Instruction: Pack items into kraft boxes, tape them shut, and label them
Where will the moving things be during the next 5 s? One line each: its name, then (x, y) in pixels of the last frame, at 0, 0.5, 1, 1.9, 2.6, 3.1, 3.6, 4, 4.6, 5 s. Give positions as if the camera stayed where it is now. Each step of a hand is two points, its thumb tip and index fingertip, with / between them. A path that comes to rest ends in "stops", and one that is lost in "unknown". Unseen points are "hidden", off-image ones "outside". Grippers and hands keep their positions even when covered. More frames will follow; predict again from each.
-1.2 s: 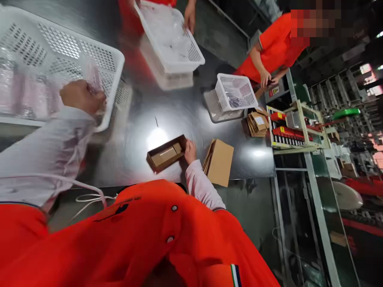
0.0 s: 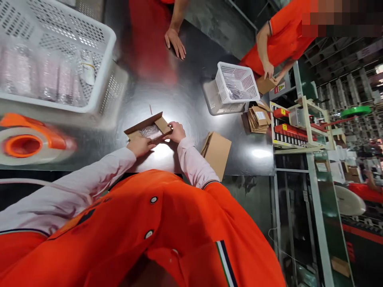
small kraft cardboard box: (149, 132) (146, 126) (134, 121) (140, 137) (138, 143) (106, 163) (62, 194) (106, 169) (81, 183) hidden
orange tape dispenser: (31, 142) (31, 142) (31, 142) (114, 163) (118, 176) (105, 201) (96, 199) (130, 153) (104, 193) (100, 175)
left hand: (155, 144)/(148, 145) (149, 131)/(136, 114) (149, 149)/(144, 131) (119, 172)/(112, 158) (121, 187)/(115, 173) (109, 215)/(106, 196) (101, 207)/(104, 188) (143, 153)/(138, 146) (108, 203)/(108, 186) (99, 192)/(107, 168)
right hand: (165, 137)/(168, 126) (155, 129)/(162, 121) (140, 136)/(141, 124) (143, 142)/(134, 139) (129, 154)/(132, 134) (124, 160)/(127, 139) (113, 156)/(122, 149) (156, 150)/(134, 132) (150, 155)/(128, 145) unknown

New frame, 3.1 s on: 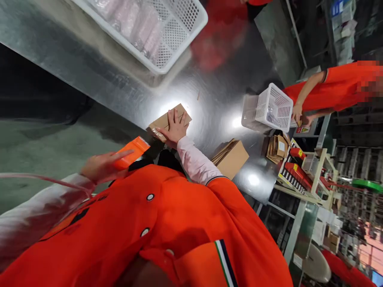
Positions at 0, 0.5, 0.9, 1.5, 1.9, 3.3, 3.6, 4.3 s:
small kraft cardboard box: (169, 125) (137, 134) (174, 130) (152, 132) hidden (188, 119) (275, 21) (275, 21)
orange tape dispenser: (129, 154) (128, 148) (174, 125) (132, 146) (146, 131) (144, 153) (142, 138) (134, 90)
small kraft cardboard box: (233, 159) (233, 159) (233, 159) (233, 159) (233, 159) (233, 159) (233, 159) (218, 134)
left hand: (128, 167)/(129, 150) (128, 157)/(134, 142) (181, 130)/(177, 122) (131, 157)/(134, 142) (139, 144)/(149, 128) (156, 148)/(149, 145) unknown
right hand: (158, 127)/(168, 111) (155, 120)/(160, 118) (185, 132)/(176, 108) (178, 133)/(165, 116) unknown

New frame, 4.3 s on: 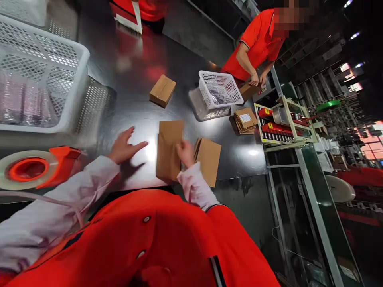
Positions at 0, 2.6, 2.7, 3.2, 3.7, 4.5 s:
small kraft cardboard box: (169, 150) (136, 157) (135, 156) (126, 153) (110, 157) (122, 154)
bubble-wrapped pink item: hidden hidden hidden (142, 151) (114, 157) hidden
right hand: (175, 146)/(173, 142) (162, 143)/(159, 142) (160, 142)/(158, 141) (146, 146)/(143, 142) (134, 152)/(129, 149) (127, 149)/(132, 138)

